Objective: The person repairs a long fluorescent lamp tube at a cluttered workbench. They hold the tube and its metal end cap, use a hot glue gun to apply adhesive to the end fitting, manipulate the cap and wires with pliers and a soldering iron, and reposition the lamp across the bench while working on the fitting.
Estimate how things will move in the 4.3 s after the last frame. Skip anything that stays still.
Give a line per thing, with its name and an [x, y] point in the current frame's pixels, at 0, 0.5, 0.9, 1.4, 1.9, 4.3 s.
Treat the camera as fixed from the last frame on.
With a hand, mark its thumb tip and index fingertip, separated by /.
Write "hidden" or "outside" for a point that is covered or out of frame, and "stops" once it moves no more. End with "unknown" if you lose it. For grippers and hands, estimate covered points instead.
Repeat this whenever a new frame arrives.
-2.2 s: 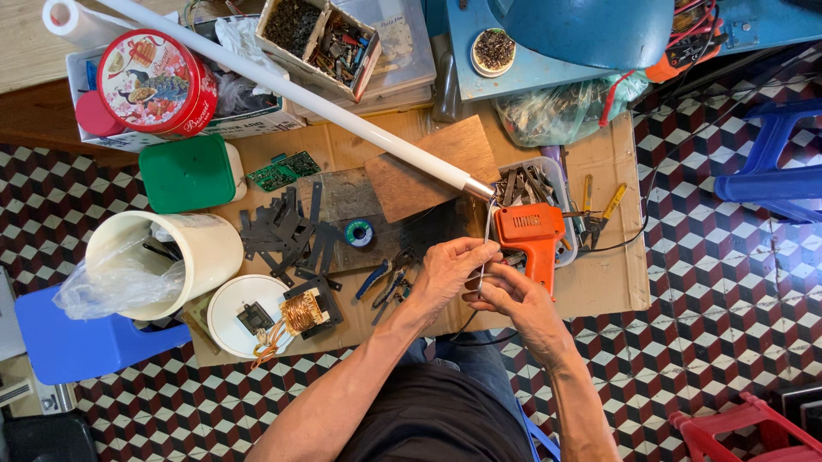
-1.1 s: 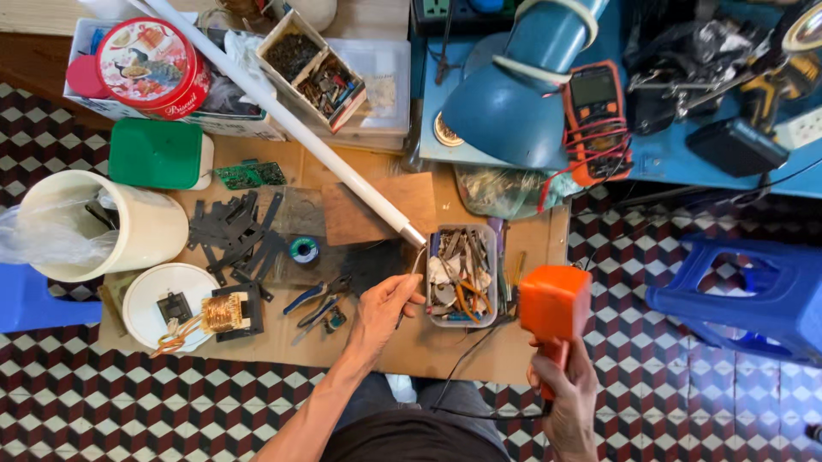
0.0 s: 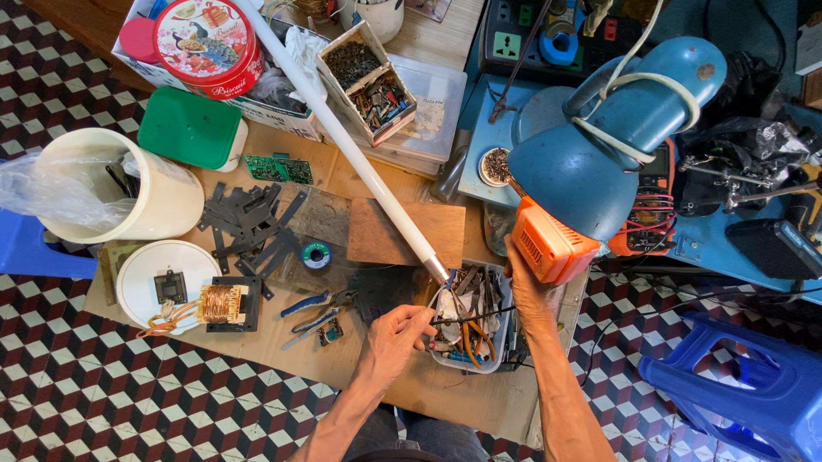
orange soldering gun: [550, 244] [552, 242] [552, 242] [568, 254] [554, 353] [467, 304]
long white lamp tube: [342, 139] [343, 141] [345, 144] [377, 178] [392, 197] [318, 90]
left hand: [427, 313]/[432, 318] [427, 310]/[432, 312] [426, 311]/[432, 313] [427, 308]/[433, 312] [429, 313]/[435, 315] [436, 295]/[438, 299]
right hand: [508, 242]/[511, 255] [507, 240]/[512, 250] [509, 240]/[512, 251] [514, 257]/[517, 260] [506, 365]/[505, 363] [470, 273]/[479, 253]

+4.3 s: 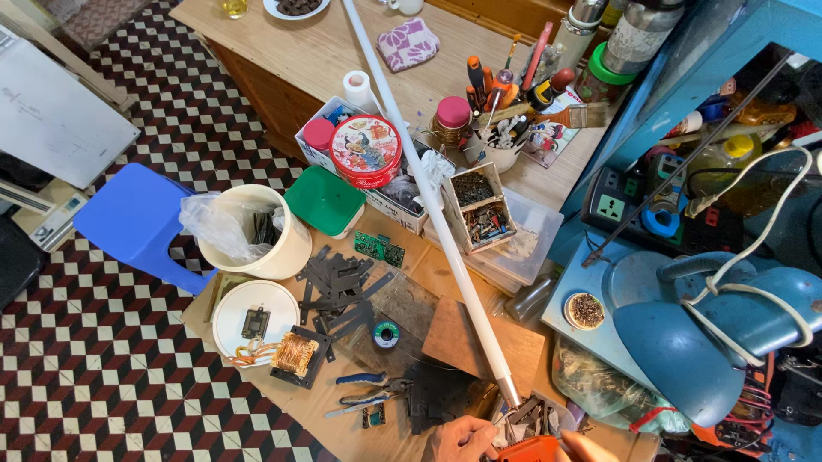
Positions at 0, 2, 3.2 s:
orange soldering gun: [529, 452] hidden outside
right hand: [541, 420]/[552, 400] [350, 215]/[342, 180] [513, 421]/[505, 411]

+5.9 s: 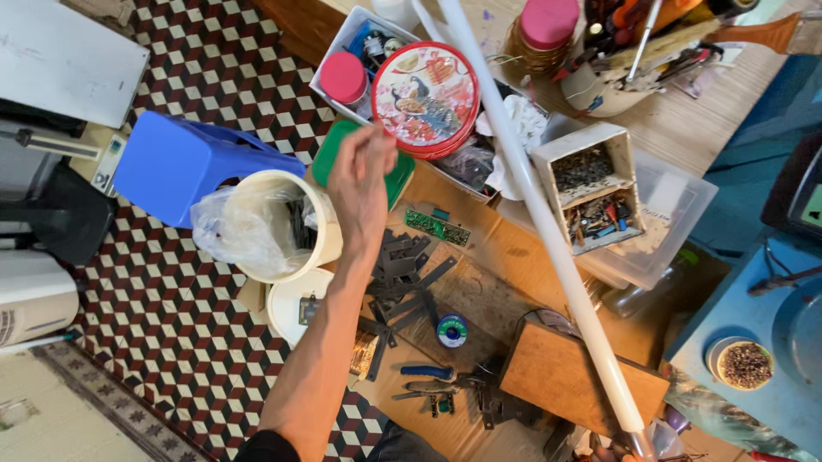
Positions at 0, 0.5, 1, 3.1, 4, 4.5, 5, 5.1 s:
long white lamp tube: hidden [564, 223] [580, 244] hidden hidden [547, 206] [541, 215] [539, 209]
white container with green lid: [337, 157] [337, 157] [337, 157] [377, 179] [431, 69] [439, 83] [433, 149] [433, 149]
left hand: [387, 147]/[388, 137] [425, 298]/[415, 276] [461, 340]/[456, 295] [384, 213]/[372, 218] [393, 94]/[394, 86] [392, 122]/[389, 107] [582, 448]/[569, 415] [570, 431]/[560, 410]

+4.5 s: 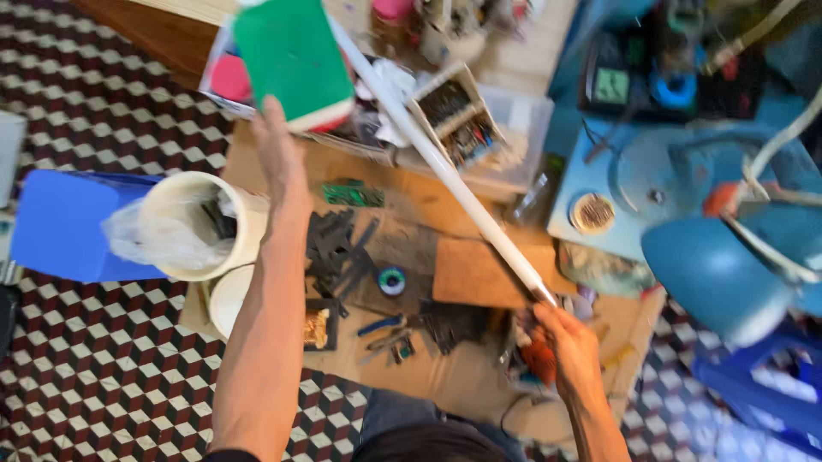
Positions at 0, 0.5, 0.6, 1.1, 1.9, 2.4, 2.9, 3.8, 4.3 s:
orange soldering gun: [538, 357] [538, 357] [538, 357] [538, 357] [538, 357] [538, 357] [543, 344] [643, 371] [680, 322]
long white lamp tube: [434, 157] [440, 175] [438, 173] [435, 170] [445, 184] [447, 190] [454, 197] [458, 207] [451, 194]
white container with green lid: [294, 59] [301, 109] [301, 109] [301, 109] [301, 109] [301, 109] hidden hidden hidden
left hand: [266, 104]/[264, 96] [510, 334]/[496, 315] [498, 325]/[489, 315] [512, 272]/[527, 258] [514, 292]/[523, 272] [503, 327]/[503, 323] [517, 311]/[520, 300] [514, 315]/[510, 289] [517, 314]/[512, 285]
right hand: [538, 307]/[527, 307] [525, 295]/[514, 296] [523, 293]/[512, 295] [520, 293]/[508, 296] [526, 299]/[511, 300] [538, 306]/[521, 306] [550, 373]/[574, 335] [597, 384]/[587, 375] [615, 312]/[607, 314]

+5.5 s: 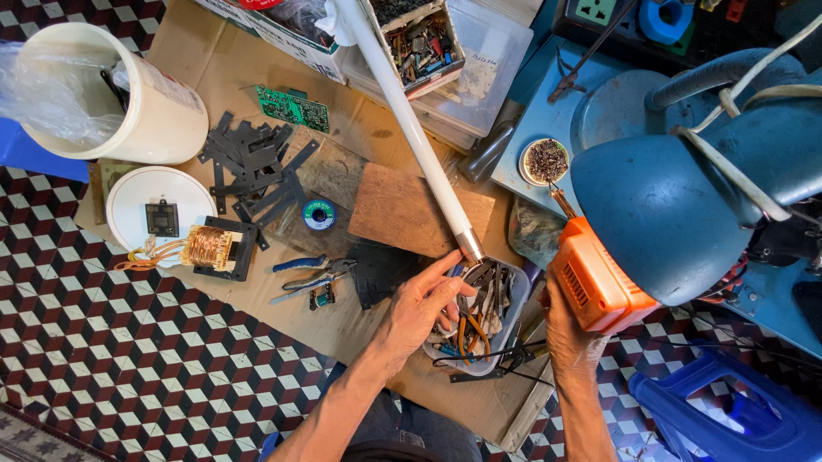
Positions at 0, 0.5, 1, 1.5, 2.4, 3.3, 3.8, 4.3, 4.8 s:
orange soldering gun: [596, 280] [595, 280] [595, 282] [598, 281] [618, 340] [613, 332] [600, 343] stops
long white lamp tube: [411, 126] [412, 126] [411, 126] [412, 126] [428, 159] [435, 158] [423, 152] stops
right hand: [548, 274]/[558, 271] [546, 281]/[573, 271] [545, 284]/[591, 269] [547, 278]/[577, 268] [556, 354]/[560, 345] [554, 348]/[559, 335] [545, 359]/[551, 343] [539, 360]/[543, 348] [540, 359]/[543, 349]

